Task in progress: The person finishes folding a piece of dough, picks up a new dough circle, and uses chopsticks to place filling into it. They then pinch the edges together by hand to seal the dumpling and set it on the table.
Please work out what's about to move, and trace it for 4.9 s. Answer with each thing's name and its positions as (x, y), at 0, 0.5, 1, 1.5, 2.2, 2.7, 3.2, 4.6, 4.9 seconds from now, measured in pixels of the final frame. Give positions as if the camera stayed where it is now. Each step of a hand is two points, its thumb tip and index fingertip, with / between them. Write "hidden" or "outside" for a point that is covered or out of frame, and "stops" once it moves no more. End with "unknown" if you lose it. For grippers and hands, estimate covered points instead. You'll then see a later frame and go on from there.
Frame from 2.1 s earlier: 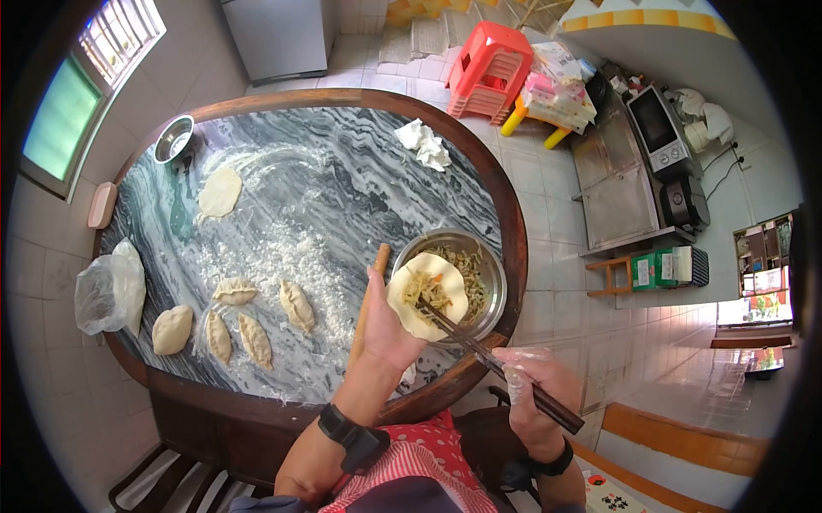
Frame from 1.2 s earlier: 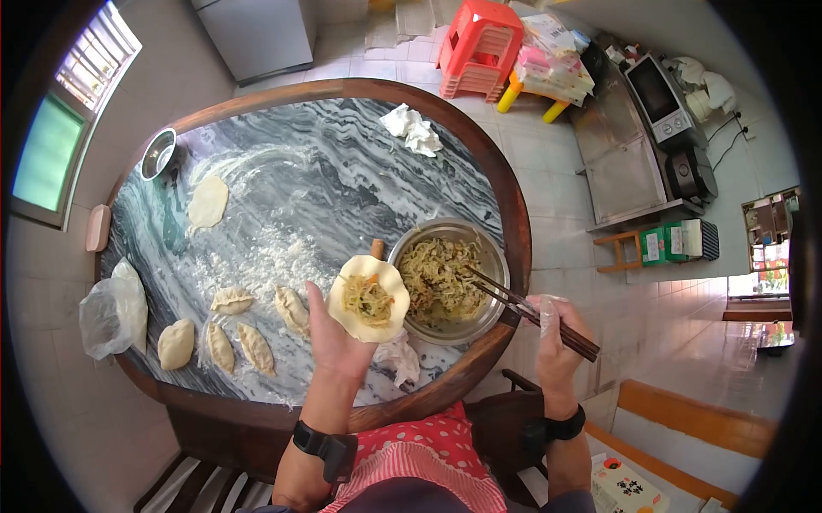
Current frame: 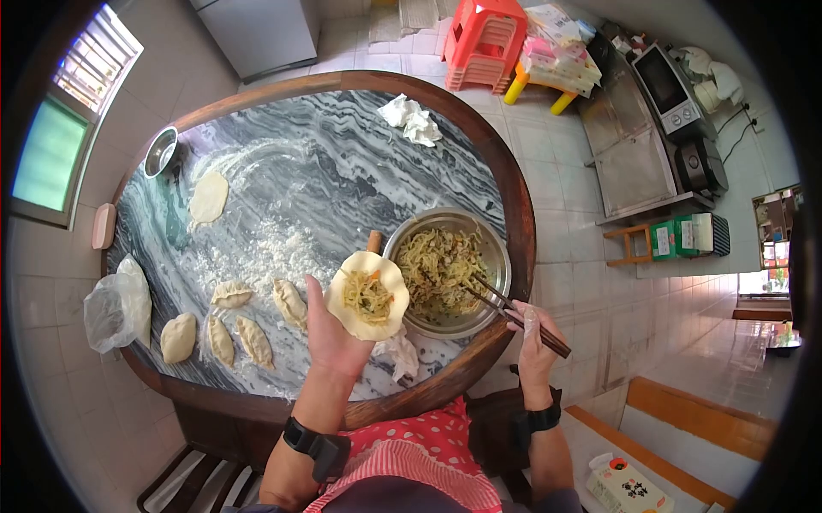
dumpling wrapper with filling: (367, 296) (373, 293) (401, 273) (461, 286) (413, 302) (386, 321) (389, 315) (393, 348) (387, 345)
pair of dark wooden chopsticks: (516, 315) (514, 301) (550, 315) (558, 332) (490, 392) (442, 412) (413, 441) (456, 512) (468, 509)
left hand: (310, 276)/(366, 258) (313, 269)/(373, 250) (342, 254)/(388, 231) (399, 255)/(457, 243) (348, 273)/(414, 254) (323, 289)/(367, 255) (320, 289)/(368, 251) (312, 325)/(371, 282) (307, 323)/(365, 280)
right hand: (531, 308)/(520, 304) (545, 292)/(524, 294) (591, 315)/(570, 315) (598, 331)/(577, 330) (505, 393)/(503, 387) (458, 415)/(459, 408) (405, 465)/(404, 458) outside outside/(477, 512)

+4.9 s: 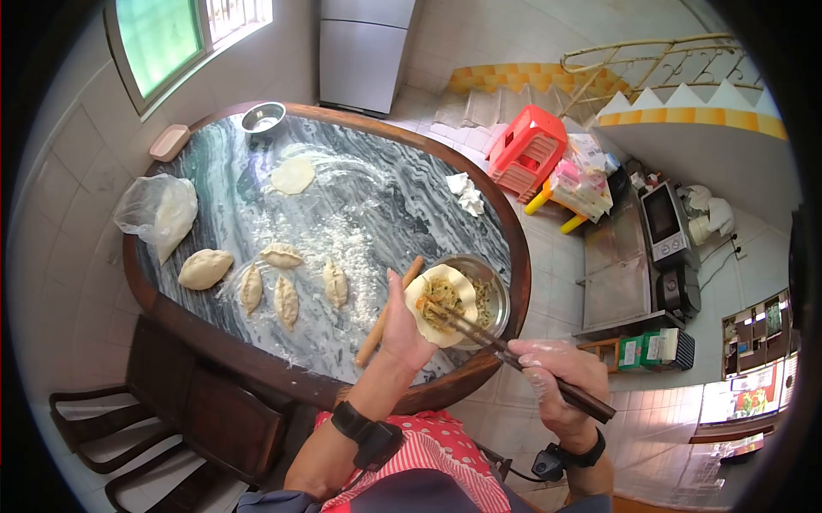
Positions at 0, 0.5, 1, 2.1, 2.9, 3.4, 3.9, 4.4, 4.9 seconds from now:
dumpling wrapper with filling: (441, 305) (432, 300) (435, 297) (449, 299) (449, 295) (426, 288) (424, 305) (429, 306) (354, 281)
pair of dark wooden chopsticks: (519, 360) (525, 358) (549, 362) (521, 347) (527, 323) (535, 330) (486, 344) (483, 341) (479, 338)
left hand: (392, 272)/(442, 259) (383, 271)/(439, 260) (386, 268)/(441, 259) (393, 268)/(449, 257) (394, 265)/(449, 253) (369, 261)/(427, 248) (365, 271)/(426, 262) (376, 266)/(437, 265) (319, 240)/(376, 250)
right hand: (521, 371)/(526, 361) (541, 360)/(538, 355) (571, 362)/(568, 362) (525, 355)/(531, 346) (537, 323)/(538, 318) (546, 332)/(546, 327) (488, 362)/(488, 349) (491, 311)/(475, 312) (393, 290)/(387, 298)

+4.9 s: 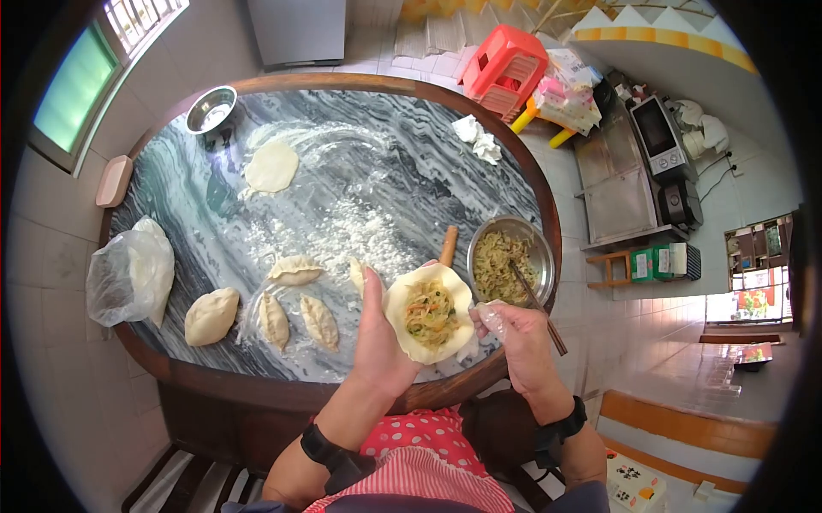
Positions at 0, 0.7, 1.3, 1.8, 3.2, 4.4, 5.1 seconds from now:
dumpling wrapper with filling: (429, 313) (370, 303) (334, 283) (335, 279) (319, 262) (321, 267) (312, 272)
left hand: (365, 271)/(440, 264) (318, 260)/(383, 260) (288, 250)/(354, 251) (275, 251)/(345, 242) (276, 249)/(338, 241) (258, 240)/(309, 228) (255, 245)/(308, 236)
right hand: (480, 314)/(469, 318) (402, 305)/(404, 300) (341, 320)/(343, 301) (339, 318)/(341, 285) (336, 287)/(344, 263) (368, 294)/(364, 290) (360, 289)/(357, 276)

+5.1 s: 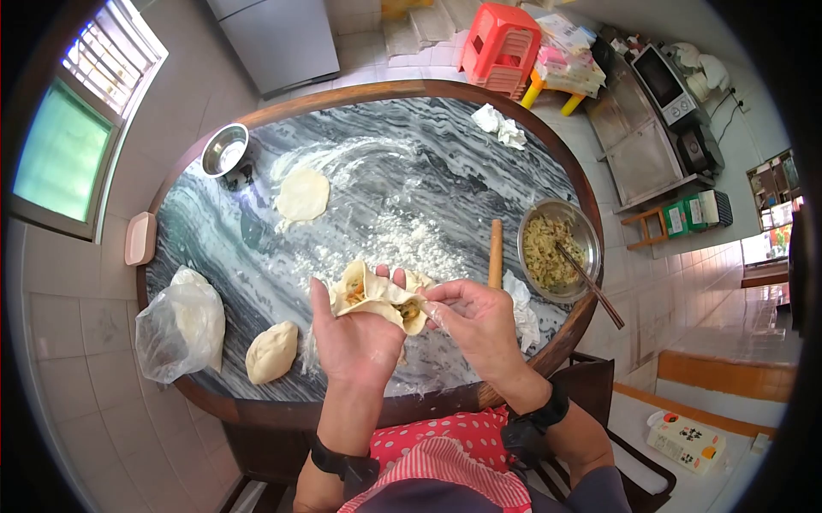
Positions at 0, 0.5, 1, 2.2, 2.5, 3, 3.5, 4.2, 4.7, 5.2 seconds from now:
dumpling wrapper with filling: (378, 299) (368, 296) (368, 294) (368, 290) (362, 292) (372, 293) (386, 295) (382, 298) stops
left hand: (312, 282)/(364, 263) (306, 283)/(361, 260) (307, 284)/(362, 259) (302, 279)/(363, 258) (295, 286)/(366, 258) (313, 285)/(379, 262) (327, 280)/(390, 267) (330, 284)/(392, 267) (328, 282)/(396, 263) (324, 281)/(392, 263)
right hand: (429, 307)/(423, 295) (403, 343)/(415, 309) (420, 327)/(422, 314) (415, 326)/(420, 301) (406, 327)/(408, 304) (405, 317)/(407, 301) (400, 321)/(414, 271) (406, 309)/(404, 296) (392, 307)/(395, 285) (384, 307)/(383, 281)

